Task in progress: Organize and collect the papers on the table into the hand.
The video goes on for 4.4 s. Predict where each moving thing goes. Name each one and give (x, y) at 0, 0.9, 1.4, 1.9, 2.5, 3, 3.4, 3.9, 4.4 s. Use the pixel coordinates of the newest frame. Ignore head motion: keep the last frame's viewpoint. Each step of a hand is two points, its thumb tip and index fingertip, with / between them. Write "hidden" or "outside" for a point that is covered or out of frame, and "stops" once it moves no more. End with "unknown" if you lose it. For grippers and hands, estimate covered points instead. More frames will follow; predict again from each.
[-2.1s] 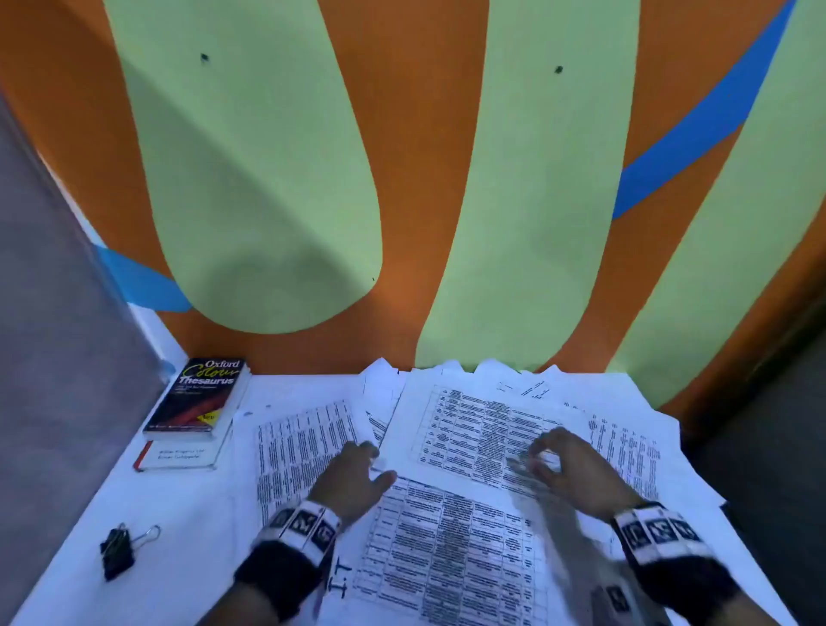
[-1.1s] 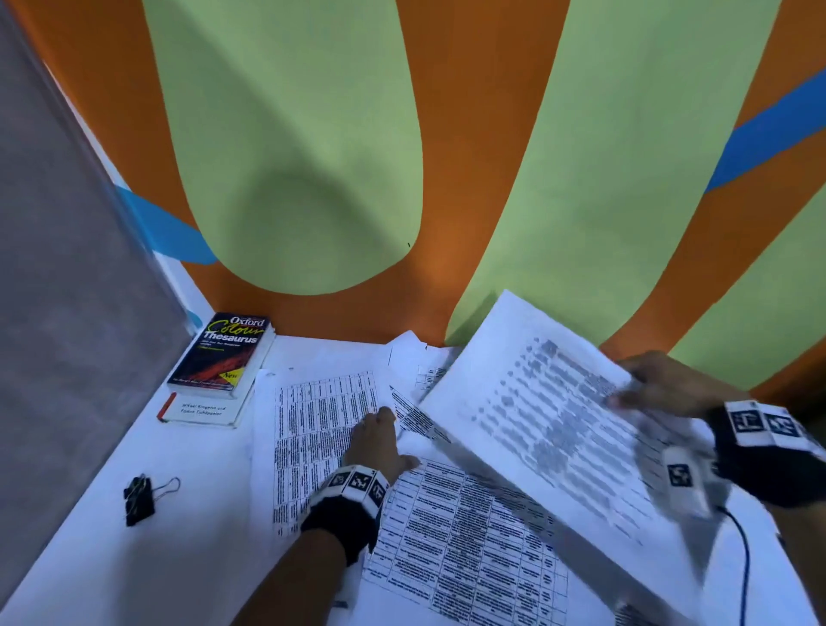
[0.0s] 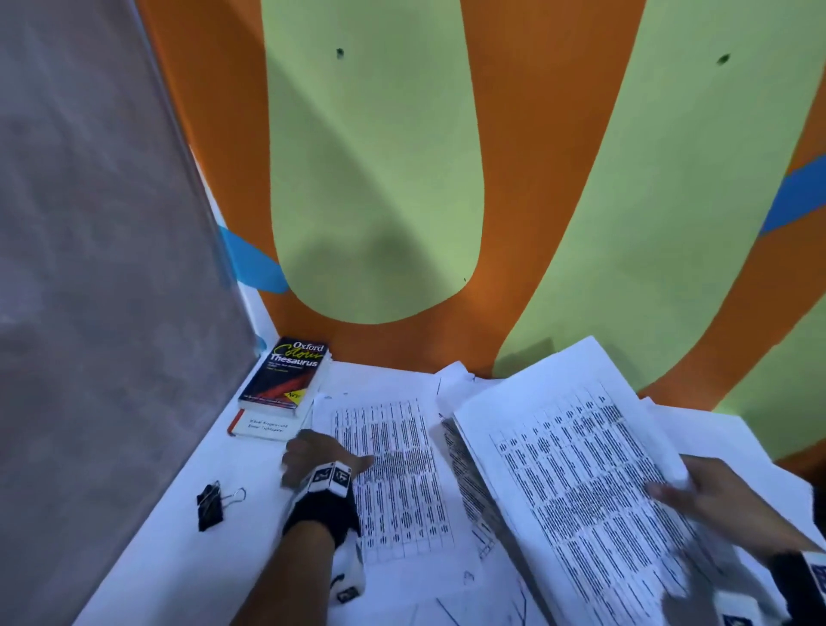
stack of printed papers: (390, 478) (388, 457) (354, 448) (327, 422) (442, 353) (472, 374) (457, 387) (414, 379) (482, 390)
printed table sheets: (587, 497) (516, 445) (423, 462) (432, 390) hidden hidden hidden hidden hidden
left hand: (378, 456)/(298, 437) (382, 402)/(384, 377) (350, 428)/(367, 408) (301, 384)/(312, 369) (390, 360)/(377, 339) (425, 372)/(418, 369) (421, 381)/(413, 376) (382, 384)/(376, 373) (433, 398)/(424, 425)
right hand: (641, 485)/(684, 497) (560, 448)/(569, 464) (461, 440)/(474, 439) (471, 384)/(471, 373) (495, 362)/(519, 335) (521, 372)/(539, 331) (513, 384)/(522, 352) (699, 504)/(778, 533) (713, 549)/(811, 586)

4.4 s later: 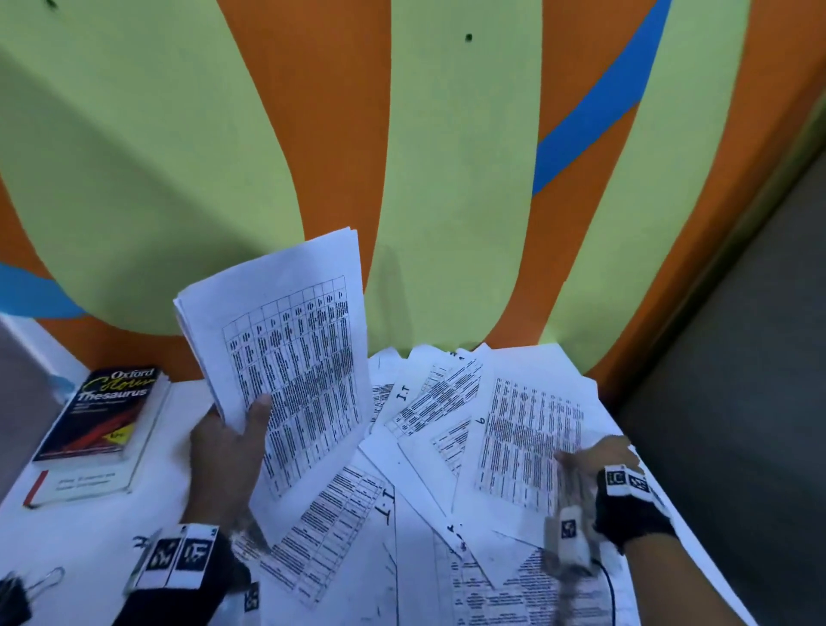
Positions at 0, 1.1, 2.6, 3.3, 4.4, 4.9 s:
stack of printed papers: (290, 374) (303, 360) (276, 364) (262, 357) (290, 398) (282, 399)
printed sheets marked 6: (527, 445) (545, 453) (440, 435) (387, 423) hidden hidden
left hand: (268, 395)/(260, 425) (276, 382)/(273, 400) (245, 382)/(233, 421) (228, 380)/(222, 413) (236, 391)/(199, 371) (239, 396)/(217, 394)
right hand: (544, 454)/(609, 457) (505, 404)/(496, 400) (433, 388)/(416, 388) (407, 373)/(391, 371) (344, 343)/(381, 285) (337, 366)/(353, 310)

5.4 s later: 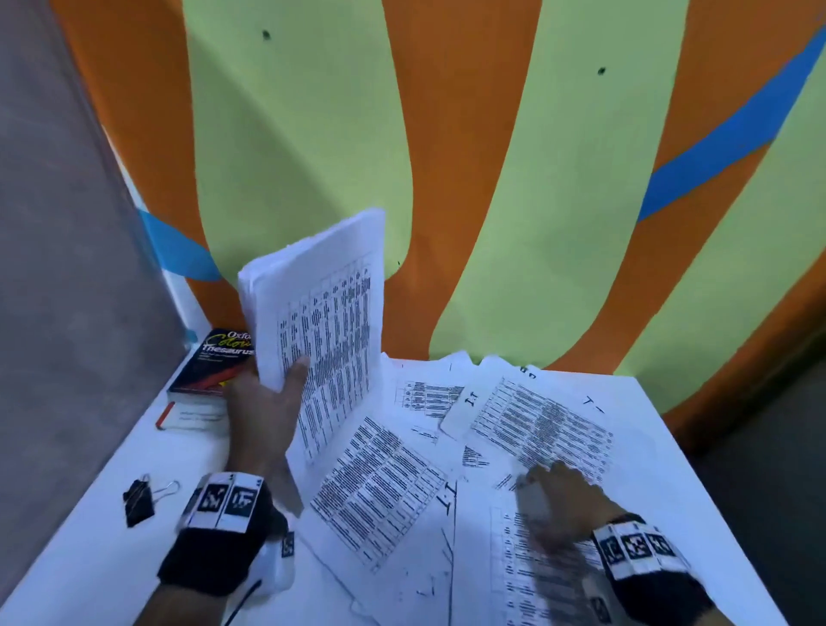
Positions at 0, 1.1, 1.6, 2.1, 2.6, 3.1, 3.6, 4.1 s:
stack of printed papers: (323, 355) (364, 353) (350, 339) (356, 339) (378, 343) (370, 337) (366, 340) (371, 346)
printed sheets with small-text table: (542, 568) (564, 467) (563, 432) (584, 386) (540, 441) (533, 446) (539, 426) (597, 334)
left hand: (306, 355)/(297, 353) (336, 357)/(328, 362) (329, 351)/(324, 371) (334, 346)/(316, 361) (353, 349)/(343, 363) (351, 352)/(346, 345) (349, 348)/(342, 347) (350, 352)/(345, 361)
right hand: (534, 527)/(528, 481) (567, 413)/(596, 411) (567, 403)/(575, 401) (607, 346)/(613, 351) (556, 396)/(558, 399) (533, 405)/(537, 384) (557, 375)/(554, 368) (645, 307)/(652, 309)

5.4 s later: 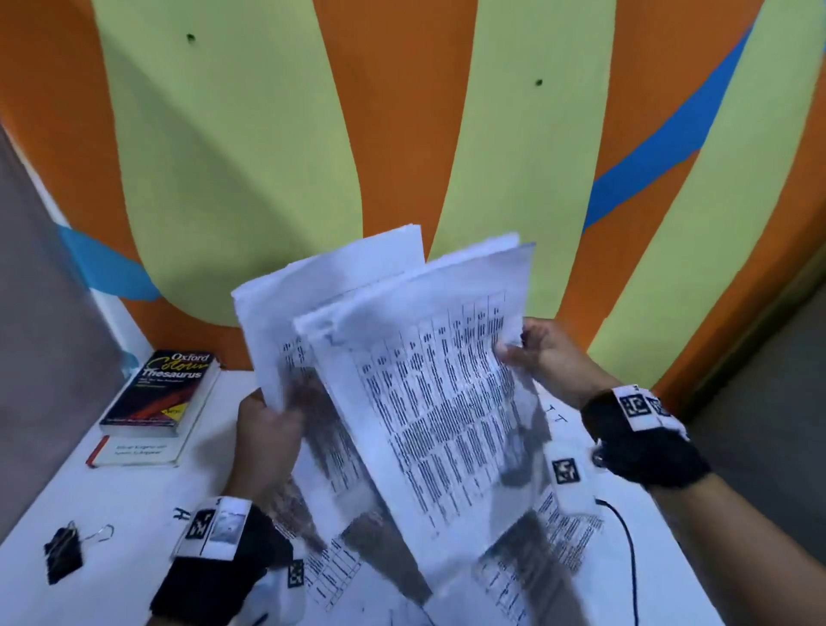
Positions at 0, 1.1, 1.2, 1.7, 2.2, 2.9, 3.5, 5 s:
stack of printed papers: (323, 361) (376, 383) (376, 376) (360, 385) (247, 323) (165, 308) (157, 255) (378, 415)
printed sheets marked IT: (323, 568) (323, 568) (323, 568) (323, 568) (323, 568) (338, 498) (392, 427) (585, 378)
left hand: (306, 395)/(302, 413) (336, 368)/(320, 360) (340, 369)/(323, 355) (324, 383)/(311, 376) (201, 325)/(197, 320) (116, 317)/(99, 308) (137, 288)/(105, 276) (356, 371)/(358, 369)
right hand: (491, 351)/(504, 357) (441, 358)/(444, 330) (441, 354)/(464, 312) (408, 371)/(424, 328) (340, 496)/(368, 440) (371, 456)/(382, 437) (442, 403)/(445, 396) (641, 408)/(638, 377)

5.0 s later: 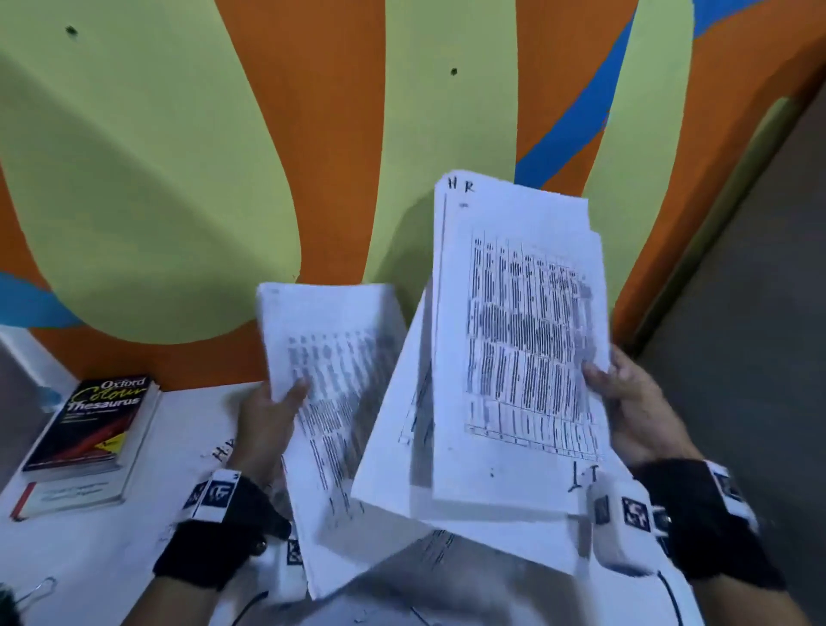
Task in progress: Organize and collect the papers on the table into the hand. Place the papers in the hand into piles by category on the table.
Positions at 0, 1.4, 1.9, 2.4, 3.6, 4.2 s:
stack of printed papers: (336, 413) (387, 374) (397, 382) (397, 372) (254, 295) (202, 305)
printed sheet marked 5: (393, 418) (393, 418) (393, 418) (393, 418) (393, 418) (366, 432)
left hand: (308, 372)/(310, 370) (340, 325)/(322, 322) (333, 332)/(329, 326) (360, 332)/(328, 301) (211, 293)/(210, 314) (153, 313)/(152, 330)
right hand: (575, 369)/(572, 341) (454, 318)/(500, 252) (456, 337)/(472, 315) (460, 318)/(513, 263) (394, 408)/(395, 383) (388, 400)/(387, 374)

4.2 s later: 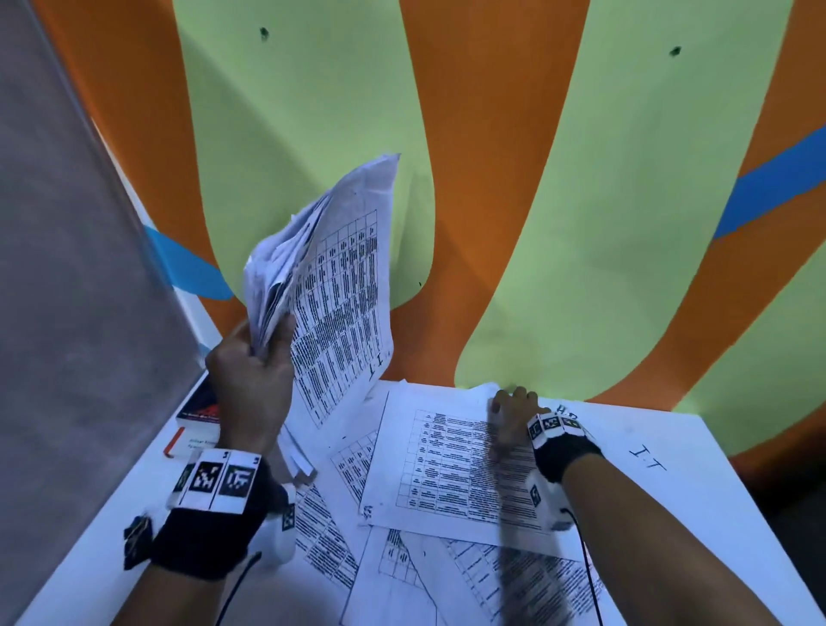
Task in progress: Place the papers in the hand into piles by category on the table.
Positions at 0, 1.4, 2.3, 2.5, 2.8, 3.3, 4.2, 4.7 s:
stack of printed papers: (330, 310) (331, 326) (346, 333) (349, 338) (343, 339) (347, 346) (365, 355) (363, 346)
printed sheet marked 5: (467, 471) (538, 426) (604, 430) (529, 446) (514, 527) outside (537, 619) (545, 621)
left hand: (287, 313)/(283, 327) (288, 325)/(282, 325) (308, 337)/(304, 339) (308, 339)/(303, 348) (304, 338)/(296, 344) (308, 346)/(301, 347) (328, 354)/(323, 363) (322, 352)/(325, 351)
right hand: (494, 433)/(497, 402) (587, 362)/(580, 364) (613, 360)/(612, 366) (597, 413)/(583, 427) (522, 459)/(531, 460) (584, 617)/(573, 610) (500, 559)/(472, 494) (514, 544)/(509, 542)

